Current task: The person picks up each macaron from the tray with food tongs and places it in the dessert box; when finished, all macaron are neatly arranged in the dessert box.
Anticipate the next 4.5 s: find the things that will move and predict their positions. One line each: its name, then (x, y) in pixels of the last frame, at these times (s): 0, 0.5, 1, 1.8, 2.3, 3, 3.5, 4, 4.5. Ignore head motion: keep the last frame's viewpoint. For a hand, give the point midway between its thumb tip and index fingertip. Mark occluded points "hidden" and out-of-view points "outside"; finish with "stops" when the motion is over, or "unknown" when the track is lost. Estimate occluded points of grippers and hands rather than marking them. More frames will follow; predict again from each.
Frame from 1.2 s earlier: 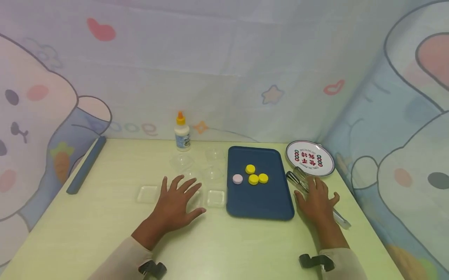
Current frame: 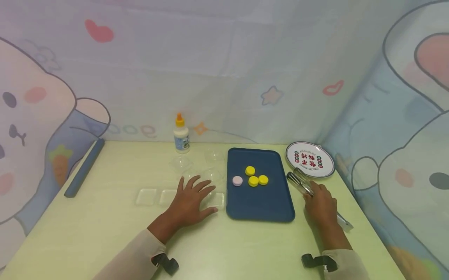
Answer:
metal food tongs: (321, 200) (310, 196) (300, 196) (296, 197) (299, 197) (292, 196) (279, 200) (263, 201) (255, 201)
yellow macaron: (264, 180) (264, 180) (264, 180) (264, 180) (265, 178) (257, 179) (242, 185) (226, 190) (218, 195)
right hand: (301, 185) (292, 179) (279, 181) (276, 184) (278, 183) (271, 185) (258, 190) (243, 192) (235, 194)

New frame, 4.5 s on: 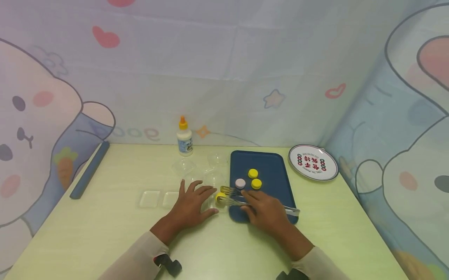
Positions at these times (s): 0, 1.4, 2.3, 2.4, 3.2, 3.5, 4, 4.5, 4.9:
metal food tongs: (258, 204) (256, 202) (260, 201) (263, 200) (282, 198) (290, 199) stops
left hand: (216, 195) (216, 196) (212, 194) (210, 194) (195, 196) stops
right hand: (238, 196) (235, 196) (239, 193) (241, 192) (261, 186) (268, 185) stops

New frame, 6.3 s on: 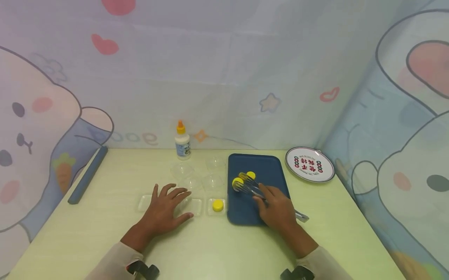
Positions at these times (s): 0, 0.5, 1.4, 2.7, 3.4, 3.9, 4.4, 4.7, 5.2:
metal food tongs: (272, 200) (255, 200) (231, 206) (227, 208) (229, 207) (248, 202) (262, 200) (265, 198) (271, 197)
yellow macaron: (238, 183) (221, 188) (195, 199) (192, 202) stops
left hand: (193, 199) (193, 199) (192, 199) (192, 198) (190, 197) (176, 195) (172, 195) stops
right hand: (253, 189) (236, 191) (213, 199) (209, 199) (211, 198) (230, 192) (243, 188) (247, 185) (254, 182)

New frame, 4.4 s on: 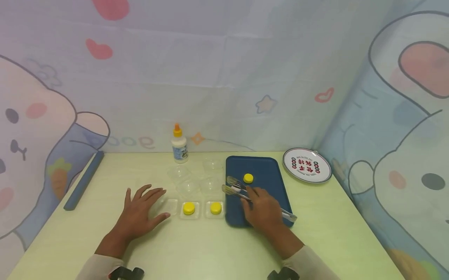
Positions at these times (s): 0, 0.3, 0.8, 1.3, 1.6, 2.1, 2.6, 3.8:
metal food tongs: (260, 201) (263, 200) (269, 199) (274, 200) (274, 200) (274, 200) (274, 200) (254, 198)
yellow macaron: (248, 178) (248, 178) (248, 178) (248, 178) (249, 178) (249, 178) (248, 178) (222, 181)
right hand: (241, 190) (245, 187) (252, 184) (258, 183) (258, 183) (258, 183) (257, 184) (238, 188)

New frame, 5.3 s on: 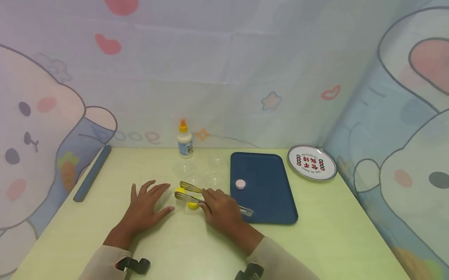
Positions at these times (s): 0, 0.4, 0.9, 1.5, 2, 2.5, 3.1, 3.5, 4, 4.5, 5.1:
metal food tongs: (215, 201) (210, 201) (207, 201) (205, 198) (203, 197) (207, 195) (224, 192) (242, 190) (260, 188) (269, 186) (273, 188)
yellow macaron: (180, 192) (175, 195) (174, 195) (174, 196) (173, 198) stops
left hand: (173, 193) (173, 191) (173, 192) (173, 191) (173, 192) (169, 191) (156, 189) stops
right hand: (200, 194) (195, 194) (193, 194) (192, 194) (190, 193) (194, 191) (210, 186) (227, 185) (244, 182) (253, 180) (256, 182)

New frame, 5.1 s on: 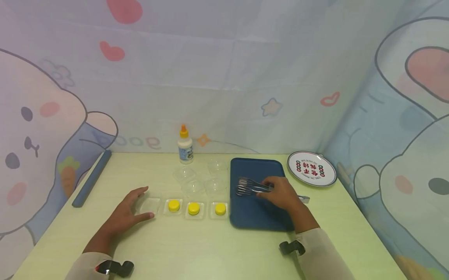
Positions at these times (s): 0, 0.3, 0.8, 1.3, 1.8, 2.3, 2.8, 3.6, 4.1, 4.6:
metal food tongs: (273, 193) (273, 193) (271, 192) (258, 187) (241, 186) (225, 190) (212, 191) (192, 194) (184, 197) (182, 198)
pink macaron: (241, 187) (242, 187) (239, 186) (227, 180) (208, 183) (191, 188) (177, 189) (158, 195) (151, 197) (149, 200)
right hand: (256, 187) (256, 187) (254, 185) (242, 182) (226, 183) (211, 187) (198, 187) (180, 191) (172, 192) (170, 194)

